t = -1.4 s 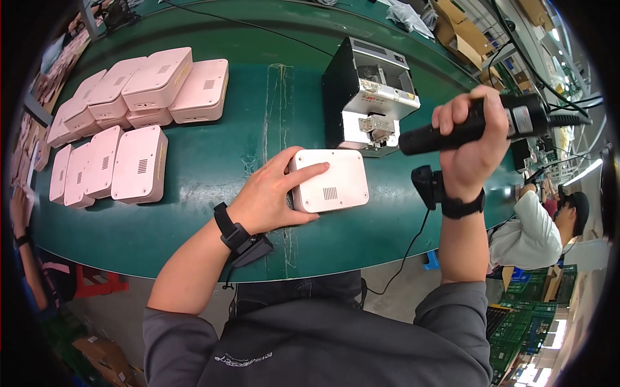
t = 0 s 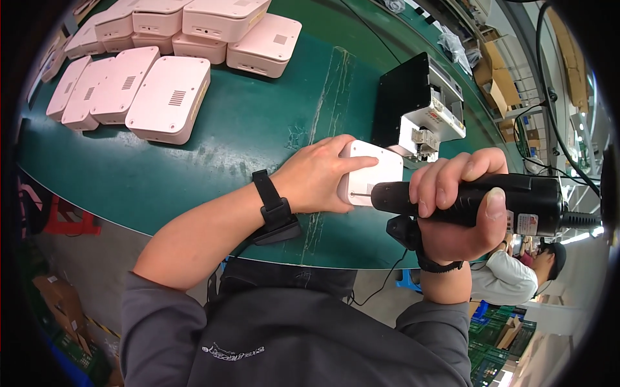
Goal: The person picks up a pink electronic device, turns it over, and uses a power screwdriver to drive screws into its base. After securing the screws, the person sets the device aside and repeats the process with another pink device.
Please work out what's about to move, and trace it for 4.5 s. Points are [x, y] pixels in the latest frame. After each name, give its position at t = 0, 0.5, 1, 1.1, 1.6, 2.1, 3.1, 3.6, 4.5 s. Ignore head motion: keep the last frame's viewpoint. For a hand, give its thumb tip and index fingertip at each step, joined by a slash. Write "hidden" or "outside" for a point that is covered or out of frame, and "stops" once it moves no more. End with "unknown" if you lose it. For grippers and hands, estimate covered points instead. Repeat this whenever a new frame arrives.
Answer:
black power screwdriver: [470, 201] [464, 200] [505, 189] [513, 192] [470, 190] [465, 192] [454, 189] [468, 203] [511, 173]
pink electronic device: [371, 172] [372, 173] [360, 190] [353, 197] [327, 53] [356, 25] [442, 28] stops
pink electronic device: [170, 98] [170, 98] [170, 98] [170, 98] [170, 98] [170, 98] [245, 146] [368, 197] [369, 188]
left hand: [346, 203]/[376, 161] [348, 204]/[376, 163] [331, 213]/[362, 166] [327, 206]/[354, 163] [315, 100]/[318, 112] [332, 74]/[321, 60] [249, 178]/[260, 127] [336, 225]/[375, 197] [332, 218]/[370, 167]
right hand: [498, 196]/[474, 162] [499, 195]/[472, 162] [562, 183]/[542, 162] [564, 188]/[550, 170] [500, 183]/[488, 175] [479, 184]/[466, 177] [481, 174]/[469, 171] [480, 202]/[474, 183] [527, 154]/[511, 145]

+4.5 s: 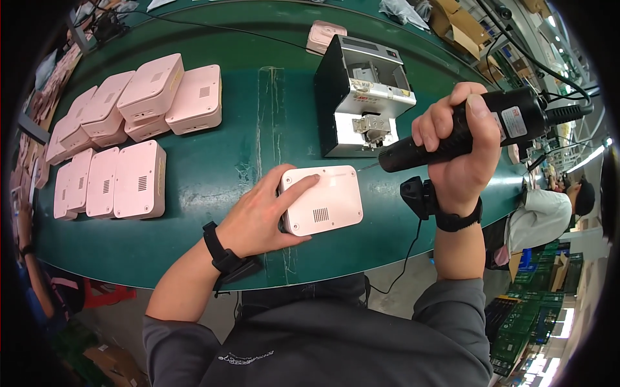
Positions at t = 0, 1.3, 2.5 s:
black power screwdriver: [465, 131] [460, 98] [455, 94]
pink electronic device: [322, 199] [356, 190] [356, 191]
left hand: [302, 235]/[317, 178] [333, 223]/[355, 171] [335, 222]/[353, 170]
right hand: [476, 98]/[453, 95] [458, 67]/[443, 72] [469, 64]/[451, 68]

